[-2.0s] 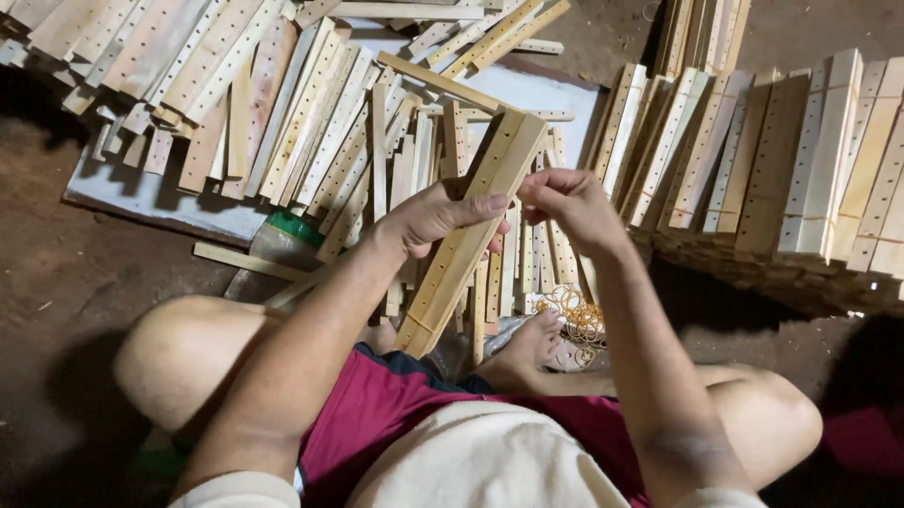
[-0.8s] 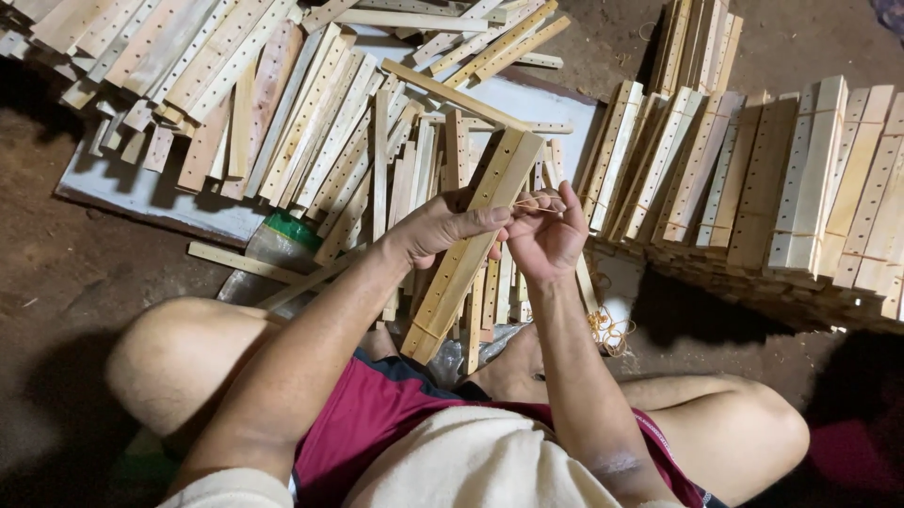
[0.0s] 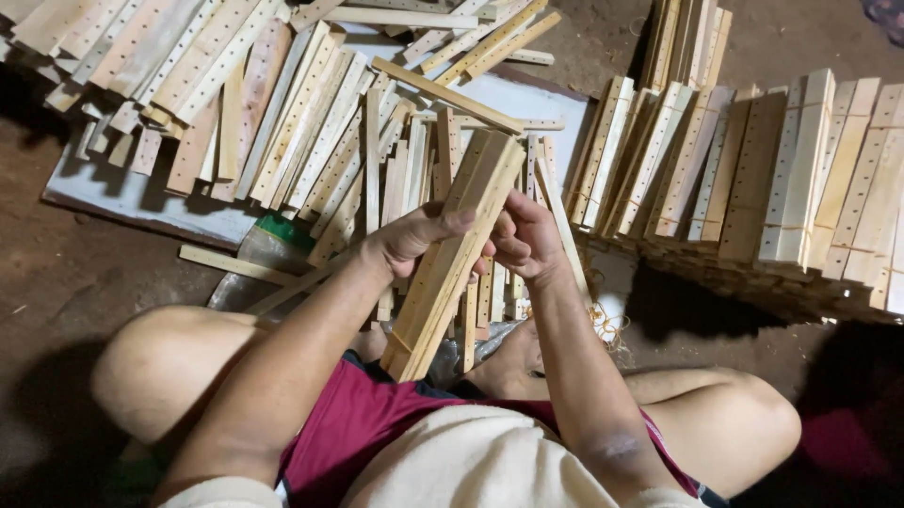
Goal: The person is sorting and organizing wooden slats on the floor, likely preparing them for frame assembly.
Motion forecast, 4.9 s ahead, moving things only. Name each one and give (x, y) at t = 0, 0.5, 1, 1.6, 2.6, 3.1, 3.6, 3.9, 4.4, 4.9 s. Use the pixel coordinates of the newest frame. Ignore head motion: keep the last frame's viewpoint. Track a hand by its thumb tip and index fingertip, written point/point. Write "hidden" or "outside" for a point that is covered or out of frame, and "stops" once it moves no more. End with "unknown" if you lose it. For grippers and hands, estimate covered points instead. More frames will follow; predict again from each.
banded bundle of yellowish wooden slats: (453, 255) (442, 263) (439, 244) (455, 242) (465, 184) (566, 141) (621, 148) (643, 139) (634, 157) (634, 157)
orange rubber band: (522, 180) (520, 162) (524, 176) (501, 207) (449, 99) (570, 105) (639, 109) (659, 105) hidden hidden
left hand: (480, 213)/(494, 228) (487, 249)/(473, 247) (475, 252)/(476, 236) (496, 245)/(474, 227) (474, 121)/(459, 131) (572, 182)/(543, 171) (595, 191)/(580, 180) (599, 170)/(586, 189) (408, 145)/(400, 146) (432, 167)/(413, 179)
right hand: (514, 179)/(510, 222) (533, 147)/(527, 143) (560, 146)/(552, 170) (597, 40)/(541, 8) (458, 227)/(458, 228) (530, 230)/(556, 203) (602, 195)/(607, 202) (600, 181)/(630, 171) (484, 198)/(486, 203) (418, 224)/(422, 235)

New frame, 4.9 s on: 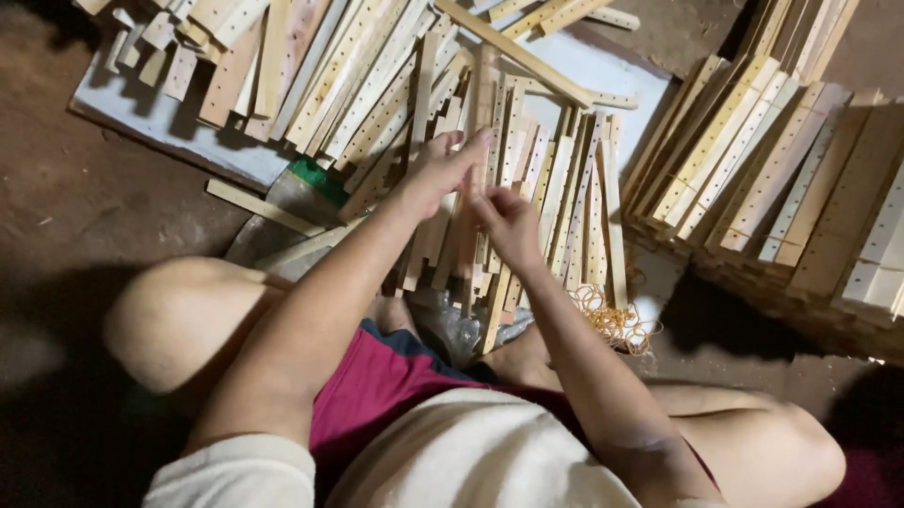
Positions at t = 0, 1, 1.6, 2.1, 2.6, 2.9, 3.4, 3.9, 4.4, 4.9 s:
loose stack of drilled wooden slats: (477, 162) (438, 186) (444, 184) (475, 184) (467, 169) (468, 169) (446, 159) (446, 163) (466, 170) (467, 166)
pale pink wooden slat: hidden (599, 201) (599, 201) (599, 201) (603, 200) (611, 198) (540, 177) (526, 193) stops
cream wooden slat: hidden hidden hidden hidden hidden hidden (623, 202) (620, 196) (569, 172) (606, 205)
left hand: (496, 129)/(467, 138) (438, 92)/(457, 110) (450, 118)/(477, 143) (493, 137)/(488, 161) (458, 127)/(481, 146) (471, 134)/(471, 139) (472, 148)/(464, 141) (482, 143)/(460, 140) (490, 147)/(485, 147) (493, 136)/(490, 137)
right hand: (468, 191)/(469, 202) (494, 301)/(501, 309) (517, 293)/(514, 300) (487, 234)/(472, 247) (603, 234)/(588, 243) (615, 225)/(583, 214) (524, 234)/(523, 232) (593, 248)/(599, 255) (545, 235)/(534, 243) (492, 238)/(485, 262)

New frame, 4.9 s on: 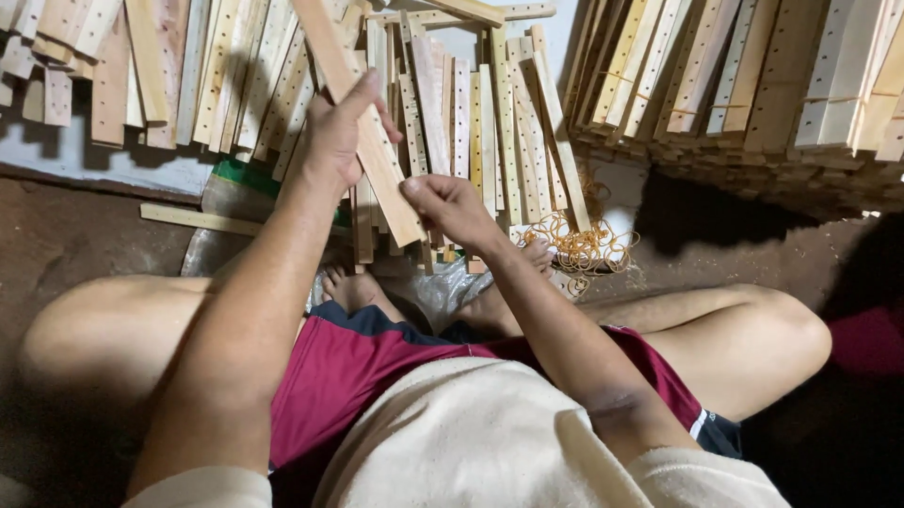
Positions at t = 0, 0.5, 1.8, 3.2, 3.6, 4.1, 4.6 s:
loose stack of drilled wooden slats: (359, 119) (321, 102) outside outside outside outside outside
whitish drilled wooden slat: hidden hidden outside outside outside (452, 92) (418, 66)
left hand: (373, 79)/(377, 82) (305, 43)/(325, 62) outside outside outside outside outside
right hand: (409, 186)/(412, 213) (491, 154)/(487, 148) outside outside (435, 11)/(457, 2) (463, 56)/(466, 70) outside

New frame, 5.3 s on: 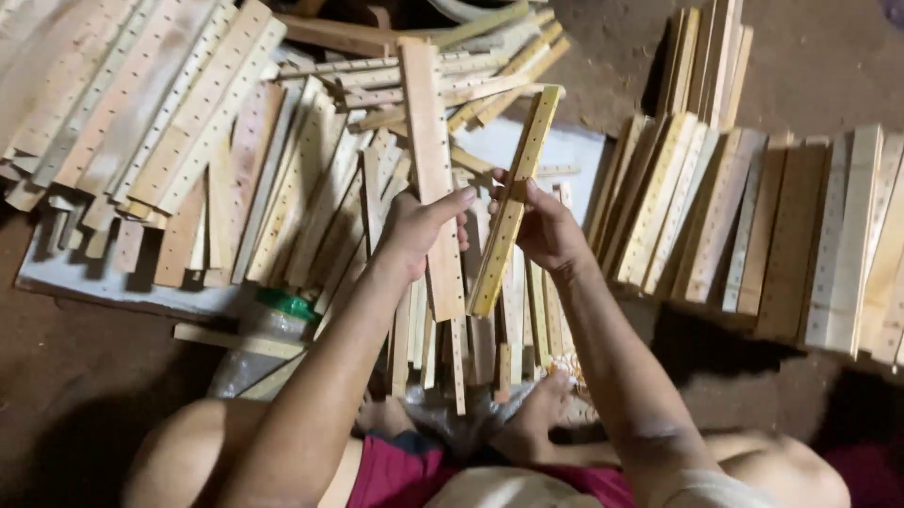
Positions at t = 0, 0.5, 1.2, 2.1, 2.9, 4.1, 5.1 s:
loose stack of drilled wooden slats: (432, 179) (409, 176) (313, 137) (412, 179) (361, 238) (358, 268) (352, 267)
pale pink wooden slat: (480, 289) (480, 289) (480, 289) (480, 289) (480, 289) (462, 239) (504, 243)
yellow drilled wooden slat: (514, 200) (533, 264) (480, 272) stops
left hand: (473, 194)/(456, 205) (449, 188)/(436, 208) (354, 139)/(353, 158) (439, 188)/(426, 196) (383, 229)/(397, 232) (328, 238)/(361, 209) (334, 236)/(357, 220)
right hand: (533, 179)/(500, 174) (515, 247)/(516, 245) (452, 112)/(456, 94) (452, 206)/(458, 194) (463, 305)/(459, 306) (481, 294)/(506, 280) (500, 290)/(513, 281)

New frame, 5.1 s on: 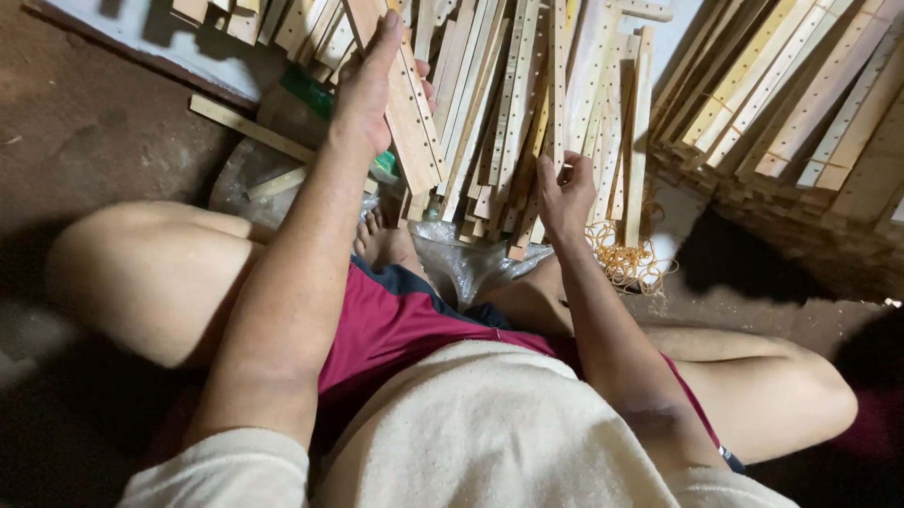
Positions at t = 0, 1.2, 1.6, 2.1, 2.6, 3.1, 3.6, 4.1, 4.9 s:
loose stack of drilled wooden slats: (398, 79) (391, 81) (379, 80) (366, 70) (375, 70) (372, 2) (357, 58) (349, 58) (317, 21)
tan drilled wooden slat: (558, 78) (561, 80) (542, 53) stops
reddish drilled wooden slat: hidden hidden hidden hidden hidden (434, 61) (434, 93) (446, 116) (597, 82)
left hand: (390, 21)/(411, 28) (379, 25)/(401, 32) (358, 21)/(383, 27) (354, 19)/(378, 29) (348, 15)/(370, 17) (335, 23)/(399, 20) (355, 14)/(370, 13) (346, 10)/(361, 5) outside/(342, 9)
right hand: (544, 158)/(559, 155) (589, 144)/(578, 147) (452, 155)/(457, 166) (433, 176)/(438, 192) (475, 172)/(472, 172) (395, 118)/(412, 75) (441, 139)/(443, 164) (454, 164)/(449, 167) (394, 93)/(413, 108)

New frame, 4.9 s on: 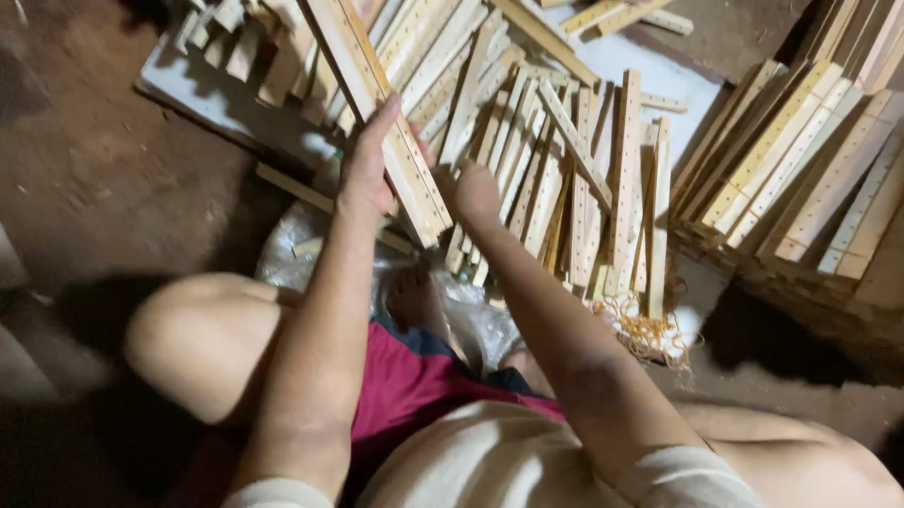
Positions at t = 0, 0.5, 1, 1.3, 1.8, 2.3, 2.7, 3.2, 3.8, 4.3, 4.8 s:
loose stack of drilled wooden slats: (379, 119) (384, 116) (427, 114) (433, 107) (426, 100) (418, 129) (430, 121) (427, 139) (455, 138) (446, 116) (450, 159)
tan drilled wooden slat: (575, 144) (575, 144) (575, 144) (575, 144) (575, 144) (575, 144) (575, 144) (575, 144) (575, 127) (457, 124) (472, 169)
reddish drilled wooden slat: (626, 176) (626, 176) (626, 176) (626, 176) (626, 176) (626, 176) (626, 176) (640, 165) (657, 193) stops
left hand: (395, 102)/(401, 108) (407, 99)/(409, 119) (394, 109)/(455, 119) (396, 114)/(462, 118) (433, 111)/(461, 112) (426, 119)/(450, 103) (446, 134)/(464, 116) (434, 128)/(458, 107) (469, 125)/(484, 121) (475, 142)/(479, 126) (462, 144)/(481, 126)
right hand: (439, 171)/(454, 184) (505, 170)/(488, 166) (449, 210)/(464, 188) (450, 224)/(468, 192) (445, 229)/(458, 189) (613, 204)/(617, 197) (464, 238)/(467, 210) (626, 210)/(613, 202) (563, 192)/(564, 188) (466, 206)/(483, 178) (542, 203)/(554, 190)

